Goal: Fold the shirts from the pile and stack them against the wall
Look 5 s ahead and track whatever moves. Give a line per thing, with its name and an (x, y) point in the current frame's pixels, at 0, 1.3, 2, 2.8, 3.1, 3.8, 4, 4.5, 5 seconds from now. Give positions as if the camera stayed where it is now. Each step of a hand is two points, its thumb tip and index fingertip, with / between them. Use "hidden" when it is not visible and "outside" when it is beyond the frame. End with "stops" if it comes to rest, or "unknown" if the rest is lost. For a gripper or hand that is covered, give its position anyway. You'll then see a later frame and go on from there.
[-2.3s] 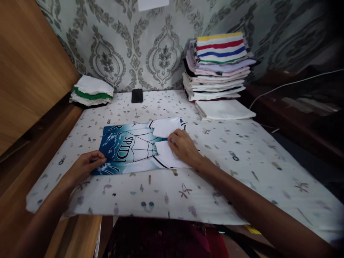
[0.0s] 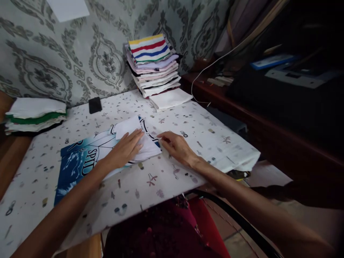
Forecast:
blue and white spider-web print shirt: (110, 152) (46, 160) (105, 154) (104, 154) (100, 153) (118, 147) stops
left hand: (143, 146)/(145, 134) (66, 224)/(76, 197) (66, 148)/(65, 149) (63, 150)/(61, 148) (59, 143)/(65, 137) (111, 128)/(114, 128) (108, 130)/(114, 128) (114, 125)/(117, 126) (109, 124)/(110, 121)
right hand: (162, 140)/(157, 138) (134, 143)/(129, 140) (57, 210)/(62, 201) (63, 195)/(61, 195) (71, 184)/(66, 183) (119, 164)/(123, 159) (115, 158)/(122, 157) (121, 159)/(126, 158) (126, 153)/(126, 151)

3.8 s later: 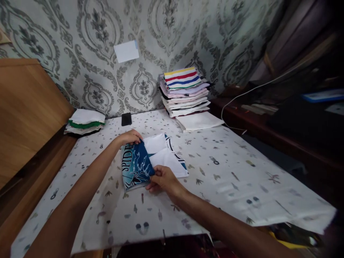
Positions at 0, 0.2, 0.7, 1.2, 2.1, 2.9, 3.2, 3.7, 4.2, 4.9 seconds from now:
blue and white spider-web print shirt: (150, 161) (151, 160) (150, 159) (148, 159) (149, 160) (173, 162) (174, 160) (170, 156) (170, 159) (169, 160)
left hand: (140, 142)/(143, 141) (138, 142)/(142, 141) (143, 139)/(145, 140) (139, 137)/(140, 134) (132, 156)/(128, 157) (176, 144)/(171, 138) (166, 136)/(166, 132) (153, 136)/(151, 139) (166, 139)/(169, 135) (168, 142)/(169, 136)
right hand: (147, 178)/(150, 173) (144, 171)/(150, 171) (148, 173)/(154, 173) (154, 168)/(153, 166) (133, 154)/(136, 144) (174, 132)/(169, 140) (168, 137)/(166, 135) (170, 141)/(167, 130) (171, 139)/(169, 133) (181, 159)/(177, 151)

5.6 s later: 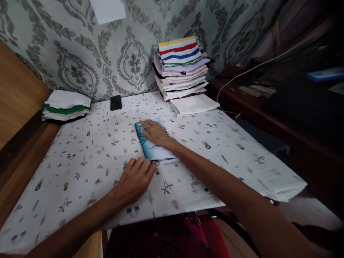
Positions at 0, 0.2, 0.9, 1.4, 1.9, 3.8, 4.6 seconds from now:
blue and white spider-web print shirt: (156, 145) (155, 145) (154, 140) (160, 140) (158, 146) (182, 43) (179, 48)
left hand: (148, 169)/(154, 163) (151, 172)/(152, 172) (138, 134)/(143, 130) (150, 126)/(150, 119) (140, 144)/(136, 141) (159, 41)/(156, 35) (177, 55)/(166, 48)
right hand: (141, 131)/(140, 122) (138, 135)/(138, 123) (142, 151)/(139, 144) (142, 175)/(135, 158) (150, 127)/(144, 115) (204, 37)/(203, 34) unknown

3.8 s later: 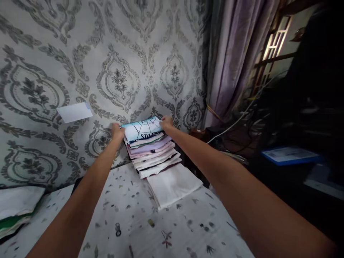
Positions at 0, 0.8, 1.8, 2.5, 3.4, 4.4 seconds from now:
white T-shirt with orange cartoon print: (17, 202) (17, 202) (17, 202) outside hidden outside
left hand: (124, 128)/(121, 124) (141, 137)/(132, 130) outside/(10, 203) outside unknown

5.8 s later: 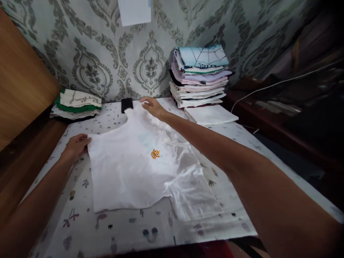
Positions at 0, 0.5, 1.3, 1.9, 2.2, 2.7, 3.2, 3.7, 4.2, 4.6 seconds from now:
white T-shirt with orange cartoon print: (148, 162) (147, 165) (146, 181) (148, 173) (150, 171) (151, 170) (147, 171) (150, 160) (144, 167) (146, 165)
right hand: (142, 103)/(142, 102) (191, 156)/(195, 153) (213, 203)/(213, 201) (189, 148)/(189, 148) (192, 146)/(193, 146) (174, 138)/(168, 135) (159, 136)/(160, 128) (134, 185)/(134, 179) (104, 232)/(108, 236) (107, 254)/(100, 242)

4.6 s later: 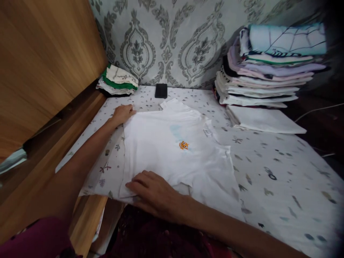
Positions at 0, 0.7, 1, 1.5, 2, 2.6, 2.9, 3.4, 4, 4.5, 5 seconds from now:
white T-shirt with orange cartoon print: (172, 149) (171, 148) (170, 149) (169, 151) (170, 150) (172, 148) (167, 151) (167, 146) (169, 158) (169, 158) (170, 154)
left hand: (135, 112)/(132, 113) (129, 111)/(129, 110) (132, 114)/(131, 107) (137, 128)/(138, 121) (123, 130)/(128, 131) (121, 133)/(123, 136) (126, 137)/(128, 138) (190, 184)/(200, 177) (183, 152)/(185, 137) (136, 125)/(132, 117) (129, 116)/(130, 112)
right hand: (132, 201)/(128, 191) (137, 183)/(137, 186) (137, 201)/(127, 195) (155, 197)/(151, 187) (138, 172)/(138, 175) (148, 168)/(145, 166) (181, 180)/(171, 169) (237, 203)/(241, 211) (186, 144)/(178, 135) (187, 122)/(186, 116) unknown

